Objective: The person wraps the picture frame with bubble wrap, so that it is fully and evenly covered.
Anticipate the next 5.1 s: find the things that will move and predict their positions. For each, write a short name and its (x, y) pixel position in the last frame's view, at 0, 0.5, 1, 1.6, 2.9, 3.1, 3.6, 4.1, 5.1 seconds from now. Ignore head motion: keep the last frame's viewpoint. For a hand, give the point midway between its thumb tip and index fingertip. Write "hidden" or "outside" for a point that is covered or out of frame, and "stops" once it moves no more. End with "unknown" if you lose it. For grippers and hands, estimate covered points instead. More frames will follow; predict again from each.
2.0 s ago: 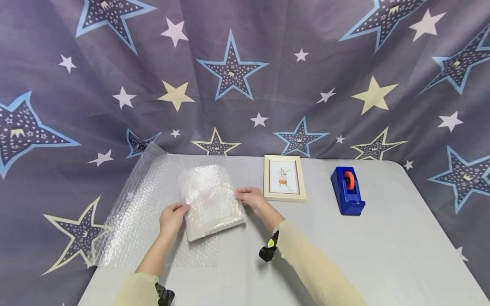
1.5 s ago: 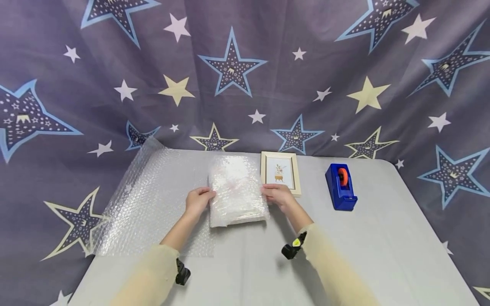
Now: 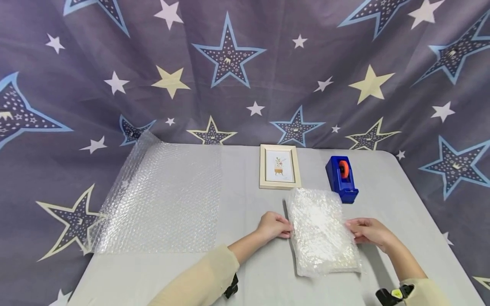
clear bubble wrap sheet: (159, 197) (159, 197) (159, 197) (159, 197) (159, 197) (159, 197) (159, 197) (166, 197) (179, 196)
left hand: (287, 226) (284, 228) (284, 228) (283, 227) (259, 210) (225, 194) (140, 188) (116, 192) (127, 177)
right hand: (339, 225) (337, 227) (335, 228) (336, 227) (341, 212) (327, 193) (252, 181) (222, 182) (224, 192)

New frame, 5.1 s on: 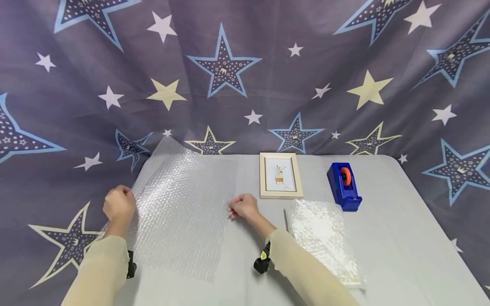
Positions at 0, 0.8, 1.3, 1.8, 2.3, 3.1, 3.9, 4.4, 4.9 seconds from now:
clear bubble wrap sheet: (178, 211) (189, 208) (187, 207) (187, 208) stops
left hand: (124, 192) (136, 188) (134, 186) (138, 184) (163, 190) (231, 163) (255, 177) stops
right hand: (224, 204) (234, 208) (232, 206) (234, 203) (253, 194) (290, 165) (291, 175) stops

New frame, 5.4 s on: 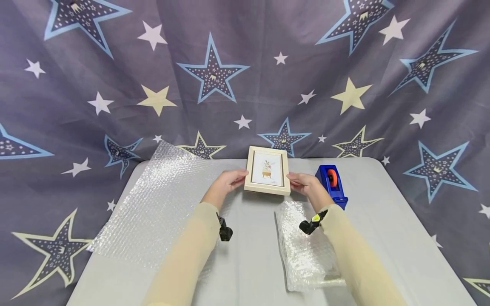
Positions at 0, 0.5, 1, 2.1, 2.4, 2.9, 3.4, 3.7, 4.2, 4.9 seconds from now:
wooden picture frame with deer print: (267, 170) (246, 176) (213, 187) (179, 206) stops
left hand: (244, 173) (219, 181) (187, 195) (155, 220) (155, 220) (156, 221) (156, 221) (156, 220) stops
right hand: (280, 174) (260, 179) (230, 190) (197, 203) (197, 203) (198, 203) (198, 204) (198, 205) (199, 205) (216, 223)

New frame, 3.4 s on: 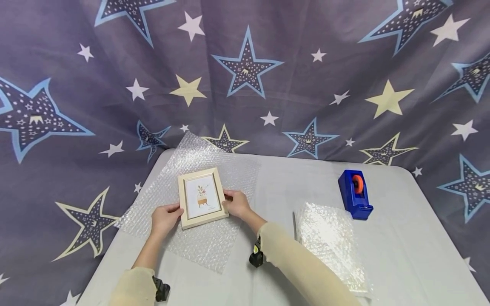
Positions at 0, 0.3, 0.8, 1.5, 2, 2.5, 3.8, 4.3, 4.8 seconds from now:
clear bubble wrap sheet: (196, 202) (196, 202) (196, 202) (196, 202) (195, 203) (195, 194) stops
left hand: (178, 207) (177, 206) (175, 206) (177, 203) (177, 204) (179, 199) (183, 208) (183, 207) (180, 184)
right hand: (218, 196) (218, 196) (219, 196) (235, 216) (224, 222) (223, 206) (213, 199) (209, 205) (209, 206)

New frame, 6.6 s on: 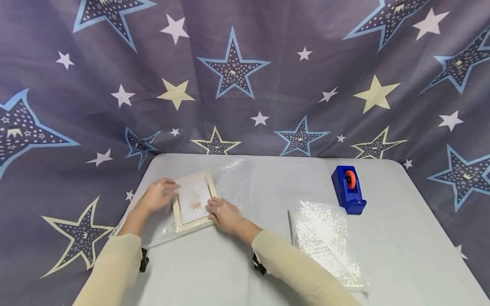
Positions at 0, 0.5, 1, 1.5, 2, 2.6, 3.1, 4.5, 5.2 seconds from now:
clear bubble wrap sheet: (191, 203) (190, 203) (190, 203) (191, 202) (191, 203) (192, 202) (203, 205) (218, 203) (217, 203)
wooden picture frame with deer print: (195, 201) (195, 201) (195, 201) (195, 201) (194, 201) (196, 201) (206, 204) (223, 203) (223, 203)
left hand: (173, 187) (176, 199) (179, 200) (190, 204) (191, 206) (196, 211) (204, 215) unknown
right hand: (203, 210) (203, 210) (203, 210) (203, 211) (202, 209) (201, 210) (209, 214) (272, 176) (267, 185)

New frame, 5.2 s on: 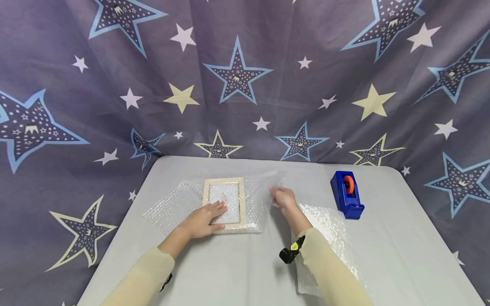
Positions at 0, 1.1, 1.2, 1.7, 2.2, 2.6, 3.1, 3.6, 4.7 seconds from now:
right hand: (267, 188) (233, 180) (236, 179) (254, 180) (244, 190) (234, 202) (231, 204) (229, 205) (232, 193)

